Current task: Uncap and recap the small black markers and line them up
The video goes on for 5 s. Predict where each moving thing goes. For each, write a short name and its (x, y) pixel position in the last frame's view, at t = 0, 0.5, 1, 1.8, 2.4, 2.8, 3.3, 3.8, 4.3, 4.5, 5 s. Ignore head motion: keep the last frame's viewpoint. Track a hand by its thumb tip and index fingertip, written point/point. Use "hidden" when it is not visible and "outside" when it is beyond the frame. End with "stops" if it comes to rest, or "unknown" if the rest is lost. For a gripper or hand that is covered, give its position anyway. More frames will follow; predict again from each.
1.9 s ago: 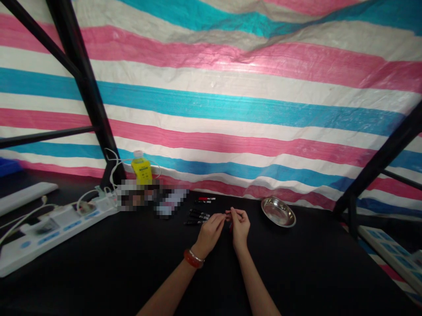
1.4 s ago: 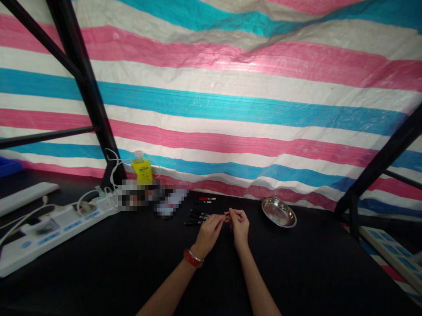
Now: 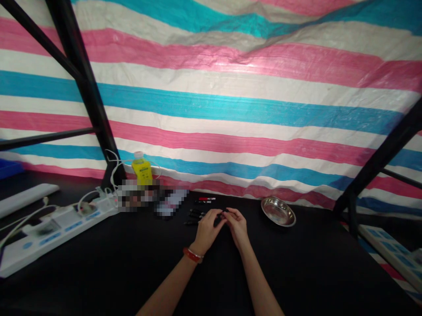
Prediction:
small black marker: (203, 203) (203, 203) (214, 209) (222, 219) (223, 220) (223, 219) (222, 213) stops
black marker cap: (222, 214) (234, 213) (235, 213) (235, 213) (234, 213) (234, 212) (234, 211) (233, 210) (233, 209) hidden hidden
left hand: (225, 219)/(223, 212) (216, 213)/(208, 198) (220, 219)/(216, 205) (216, 221)/(224, 217) (217, 220)/(227, 216) (218, 219)/(226, 217) (216, 214)/(222, 209) (220, 215)/(223, 208) stops
right hand: (226, 213)/(228, 209) (236, 209)/(240, 208) (236, 209)/(240, 208) (236, 209)/(240, 208) (236, 210)/(240, 208) (236, 210)/(240, 208) (237, 208)/(241, 207) (233, 209)/(237, 206) (232, 211)/(235, 207) (228, 212)/(229, 209) (228, 213)/(231, 206)

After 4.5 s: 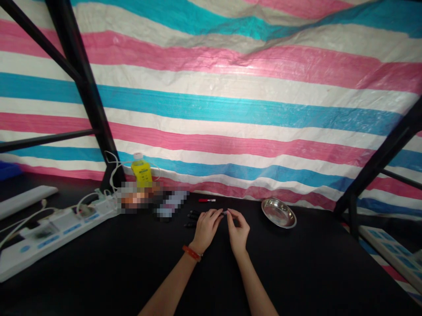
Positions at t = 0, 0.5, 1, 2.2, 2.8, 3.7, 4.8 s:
small black marker: (224, 213) (224, 213) (225, 213) (211, 211) (207, 211) (201, 211) (201, 211)
left hand: (220, 217)/(223, 210) (219, 218)/(223, 211) (216, 217)/(221, 215) (210, 212)/(213, 204) (208, 214)/(209, 206) (230, 233)/(233, 221) (222, 222)/(227, 221)
right hand: (229, 214)/(229, 210) (228, 215)/(231, 208) (233, 213)/(237, 208) (225, 217)/(224, 213) (226, 222)/(226, 215) (240, 214)/(237, 213) (225, 224)/(221, 222)

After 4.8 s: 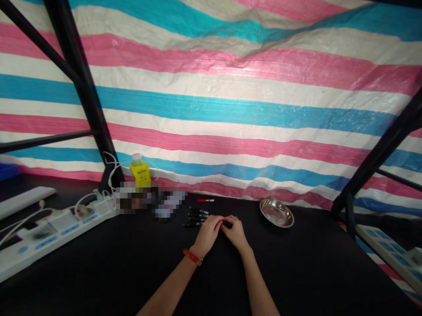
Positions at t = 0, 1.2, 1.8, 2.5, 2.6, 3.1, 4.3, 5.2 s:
small red marker: (205, 201) (205, 201) (205, 201) (205, 201) (205, 201) (205, 201) hidden (233, 215)
red marker cap: (222, 223) hidden hidden (227, 220) (227, 220) (222, 217) (236, 212) hidden
left hand: (220, 222)/(225, 221) (226, 225)/(229, 222) (224, 226)/(230, 221) (223, 223)/(227, 219) (223, 223)/(228, 219) (219, 220)/(224, 217) (217, 205)/(216, 202) (232, 219)/(237, 208)
right hand: (223, 224)/(219, 222) (227, 212)/(225, 210) (230, 210)/(228, 217) (231, 210)/(229, 218) (231, 210)/(229, 218) (223, 213)/(219, 214) (237, 209)/(238, 207) (236, 213)/(238, 208)

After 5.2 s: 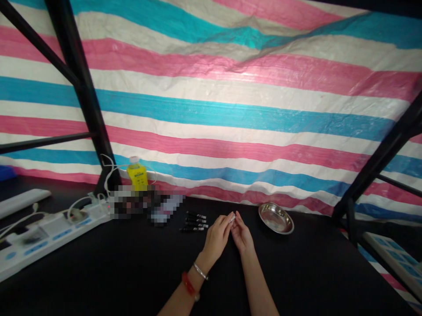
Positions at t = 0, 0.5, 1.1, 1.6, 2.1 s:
right hand: (234, 218)/(237, 213) (234, 218)/(236, 215) (232, 218)/(234, 214) (234, 217)/(235, 214) (225, 218)/(227, 212)

